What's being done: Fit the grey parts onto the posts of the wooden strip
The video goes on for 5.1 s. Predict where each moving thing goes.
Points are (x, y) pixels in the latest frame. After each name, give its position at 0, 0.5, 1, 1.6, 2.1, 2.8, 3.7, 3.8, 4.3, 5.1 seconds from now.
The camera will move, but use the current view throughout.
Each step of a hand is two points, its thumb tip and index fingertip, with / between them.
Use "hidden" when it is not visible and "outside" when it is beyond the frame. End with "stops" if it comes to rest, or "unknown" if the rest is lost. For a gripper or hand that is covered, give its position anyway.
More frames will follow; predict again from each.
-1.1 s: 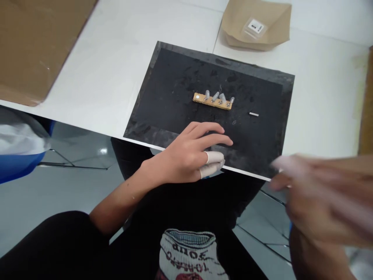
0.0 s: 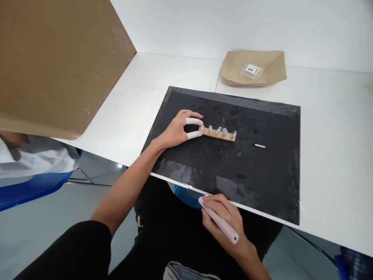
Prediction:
pink nail file: (219, 220) (224, 223) (220, 221) (220, 223) (218, 238) (308, 190) (318, 118) stops
left hand: (200, 132)/(202, 127) (202, 138)/(206, 123) (202, 134)/(205, 125) (203, 140)/(207, 120) (202, 142)/(206, 121) (193, 125)/(191, 99) (193, 129)/(197, 104) (194, 129)/(197, 104) (194, 131)/(195, 106) (211, 140)/(213, 120)
right hand: (207, 207)/(201, 205) (210, 209)/(206, 208) (207, 208)/(204, 206) (207, 209)/(203, 208) (205, 221)/(201, 221) (268, 171)/(274, 167) (286, 114)/(302, 112) (285, 114)/(300, 111) (285, 116)/(300, 111) (290, 116)/(300, 111)

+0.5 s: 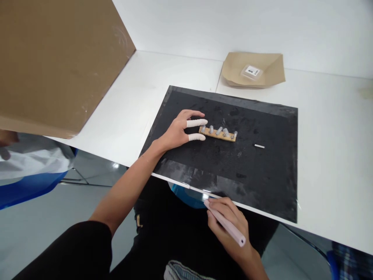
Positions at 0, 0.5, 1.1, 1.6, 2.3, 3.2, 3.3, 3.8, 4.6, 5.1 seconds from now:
pink nail file: (225, 222) (221, 220) (221, 222) (219, 237) (308, 189) (315, 120) (313, 119) (310, 121) (313, 121) (314, 119)
left hand: (203, 138)/(207, 123) (203, 134)/(206, 125) (204, 140)/(208, 120) (203, 142)/(207, 121) (195, 125)/(192, 99) (195, 129)/(199, 104) (196, 129)/(199, 104) (196, 131)/(197, 106) (212, 140)/(214, 120) (208, 136)/(210, 127)
right hand: (211, 209)/(207, 208) (208, 207)/(205, 206) (208, 209)/(204, 207) (206, 221)/(202, 221) (269, 171)/(275, 167) (285, 115)/(299, 113) (284, 115)/(298, 113) (284, 117)/(298, 113) (288, 117)/(298, 113) (287, 117)/(298, 111)

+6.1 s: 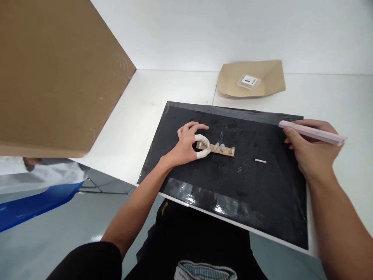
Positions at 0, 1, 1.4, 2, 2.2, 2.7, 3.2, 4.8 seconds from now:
grey nail tip piece: (208, 146) (209, 147) (209, 147) (210, 148) (206, 148) (188, 166) (189, 177) (242, 232)
left hand: (206, 150)/(206, 148) (204, 149)/(206, 148) (206, 148)/(206, 149) (205, 145)/(206, 147) (204, 146)/(205, 148) (187, 162)/(187, 165) (190, 172)/(188, 175) (245, 232)/(242, 233)
right hand: (282, 128)/(292, 123) (281, 128)/(288, 124) (280, 128)/(288, 125) (280, 129)/(287, 125) (280, 129)/(288, 125) (278, 129)/(290, 125) (284, 129)/(303, 123) unknown

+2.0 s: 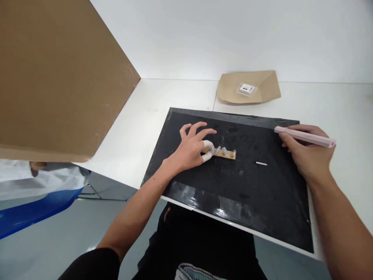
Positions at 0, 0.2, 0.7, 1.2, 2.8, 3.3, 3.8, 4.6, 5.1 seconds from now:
grey nail tip piece: (213, 151) (209, 151) (192, 168) (194, 179) (245, 229) (241, 230) (242, 228) (239, 235) (235, 233)
left hand: (208, 149)/(208, 150) (206, 150)/(208, 152) (191, 165)/(190, 168) (193, 175)/(192, 178) (250, 232)/(247, 234) (250, 241)/(247, 241) (240, 220)/(240, 224) (246, 243)/(242, 239) (248, 252)/(241, 243)
right hand: (278, 132)/(285, 129) (279, 132)/(285, 129) (276, 133)/(288, 129) (282, 133)/(299, 127) unknown

